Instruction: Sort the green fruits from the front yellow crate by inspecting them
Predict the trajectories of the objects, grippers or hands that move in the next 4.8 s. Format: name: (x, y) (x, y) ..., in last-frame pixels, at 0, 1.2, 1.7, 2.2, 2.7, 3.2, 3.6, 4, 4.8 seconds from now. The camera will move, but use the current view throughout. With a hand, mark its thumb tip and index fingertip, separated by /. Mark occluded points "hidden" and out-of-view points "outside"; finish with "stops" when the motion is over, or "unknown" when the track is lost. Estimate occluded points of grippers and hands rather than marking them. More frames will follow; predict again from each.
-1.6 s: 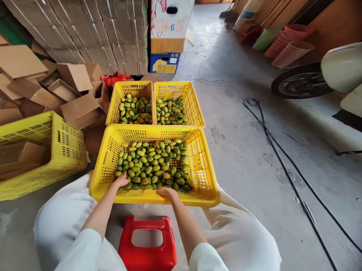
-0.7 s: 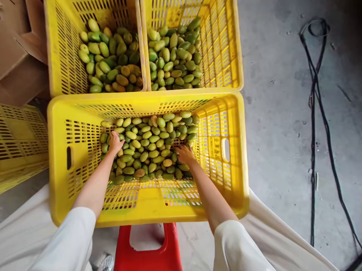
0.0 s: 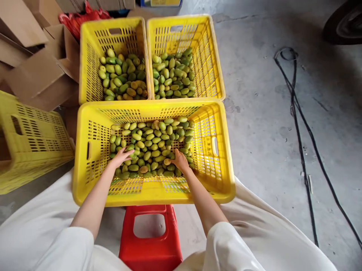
plump light green mango: (130, 149) (104, 178) (100, 190) (114, 184) (124, 194) (117, 196) (129, 183) (126, 183) (130, 182)
small dark green mango: hidden (222, 188) (200, 182) (201, 194) (186, 195) (168, 189) (169, 185) (165, 184) (166, 177)
left hand: (135, 151)/(132, 148) (97, 172)/(111, 161) (104, 197)/(110, 173) (111, 187)/(119, 169) (120, 191)/(130, 176) (129, 202)/(130, 181) (132, 184)/(131, 168) (135, 184)/(130, 169) (130, 177)/(134, 168)
right hand: (171, 161)/(171, 154) (230, 198)/(211, 165) (210, 185)/(188, 166) (200, 201)/(205, 178) (191, 203)/(182, 171) (171, 189)/(165, 170) (160, 193)/(161, 171) (160, 185)/(159, 168) (167, 174)/(163, 160)

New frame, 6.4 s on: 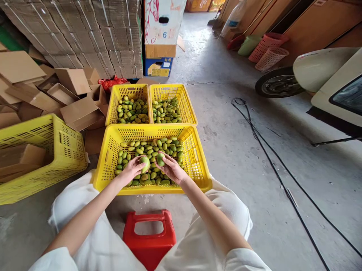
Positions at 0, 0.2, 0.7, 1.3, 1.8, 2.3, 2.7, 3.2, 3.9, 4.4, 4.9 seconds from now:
plump light green mango: (144, 164) (140, 163) (143, 163) (135, 166) (145, 166) (139, 164) (137, 164) (139, 160) (132, 161) (137, 161) (134, 164)
small dark green mango: (161, 159) (164, 160) (163, 159) (169, 163) (164, 157) (169, 162) (168, 163) (164, 160) (169, 164) stops
left hand: (146, 163)/(146, 158) (147, 164)/(146, 159) (145, 161)/(143, 162) (144, 161)/(142, 163) (147, 163)/(148, 164) (140, 157)/(141, 161) (140, 161)/(139, 160) (137, 154)/(139, 153) (139, 156)/(136, 156) (135, 153)/(140, 157) (140, 163)/(140, 163)
right hand: (161, 159)/(160, 151) (160, 161)/(161, 154) (161, 157)/(162, 155) (164, 157)/(166, 157) (164, 156)/(165, 152) (166, 156)/(167, 160) (164, 154)/(166, 160) (167, 154)/(164, 155) (165, 153)/(165, 159) (165, 155)/(164, 156) (168, 154)/(166, 155)

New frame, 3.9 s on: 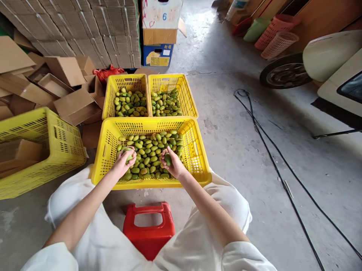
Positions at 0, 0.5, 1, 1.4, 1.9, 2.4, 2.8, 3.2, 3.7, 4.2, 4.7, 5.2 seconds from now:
plump light green mango: (129, 157) (135, 157) (131, 160) (130, 159) (132, 157) (131, 162) (135, 162) (132, 164) (138, 158) (134, 161) (136, 159) (129, 157)
left hand: (136, 151)/(134, 151) (133, 148)/(138, 152) (138, 158)/(138, 158) (134, 148)/(136, 157) (137, 153)/(133, 149) (137, 150)/(136, 159) (139, 156)/(139, 155) (140, 154)/(138, 157) (140, 155)/(140, 149) (138, 152)/(138, 154) (143, 160)/(139, 154) (128, 143)/(133, 150)
right hand: (164, 148)/(164, 154) (164, 150)/(162, 151) (168, 148)/(164, 150) (162, 153)/(162, 149) (168, 152)/(165, 146) (162, 153)/(164, 152) (163, 151)/(163, 149) (168, 145)/(164, 148) (165, 151)/(162, 145) (159, 157)/(163, 154) (158, 155)/(162, 153) (162, 151)/(160, 150)

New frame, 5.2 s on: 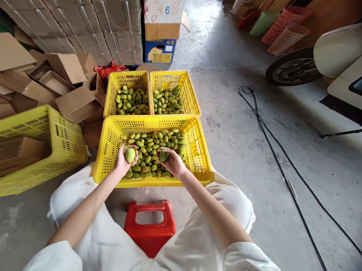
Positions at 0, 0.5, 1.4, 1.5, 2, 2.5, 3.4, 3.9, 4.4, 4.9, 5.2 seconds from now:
plump light green mango: (130, 155) (133, 162) (133, 157) (132, 158) (141, 160) (144, 153) (136, 153) (135, 160) (140, 160) (136, 161) (138, 155)
left hand: (130, 141)/(134, 148) (139, 154)/(141, 154) (139, 150)/(137, 149) (141, 152)/(138, 151) (144, 157)/(145, 153) (143, 153)/(144, 148) (136, 147)/(138, 146) (142, 155)/(140, 153) (145, 157)/(144, 154) (144, 153)/(143, 157) (140, 151)/(139, 150)
right hand: (164, 149)/(161, 149) (161, 151)/(163, 151) (159, 154)/(159, 152) (158, 156)/(158, 151) (160, 153)/(161, 154) (163, 148)/(162, 150) (160, 153)/(159, 150) (156, 159)/(158, 157) (158, 161)/(162, 156) (161, 153)/(160, 150) (159, 157)/(161, 155)

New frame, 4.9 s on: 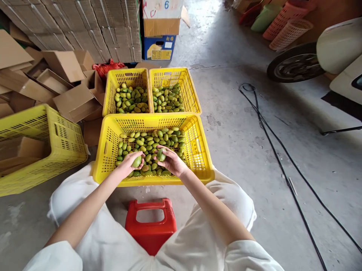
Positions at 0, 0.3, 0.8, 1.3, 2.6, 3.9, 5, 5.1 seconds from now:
plump light green mango: (136, 160) (139, 155) (136, 152) (143, 153) (138, 157) (140, 154) (135, 154) (137, 156)
small dark green mango: (161, 155) (166, 156) (162, 158) (163, 157) (168, 154) (163, 158) (167, 158) (169, 156)
left hand: (144, 153)/(144, 156) (141, 150)/(139, 149) (137, 150)/(139, 145) (144, 155)/(144, 148) (145, 159)/(140, 153) (144, 152)/(141, 150) (143, 153)/(139, 149) (140, 150)/(141, 148)

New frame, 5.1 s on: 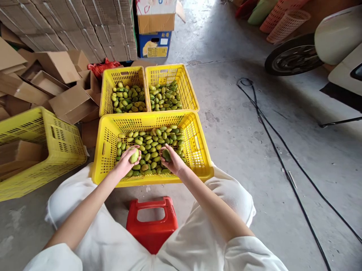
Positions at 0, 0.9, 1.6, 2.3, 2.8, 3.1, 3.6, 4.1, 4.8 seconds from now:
plump light green mango: (134, 156) (134, 156) (149, 146) (145, 155) (145, 154) (141, 158) (126, 117) (126, 84) (126, 84)
small dark green mango: (166, 155) hidden (160, 158) (167, 155) hidden hidden hidden hidden hidden
left hand: (137, 149)/(138, 147) (134, 149)/(134, 151) (133, 145)/(133, 145) (134, 151)/(137, 152) (135, 150)/(136, 150) (134, 155)/(135, 155) (115, 114)/(123, 115) (139, 145)/(139, 145) (160, 160)/(165, 159)

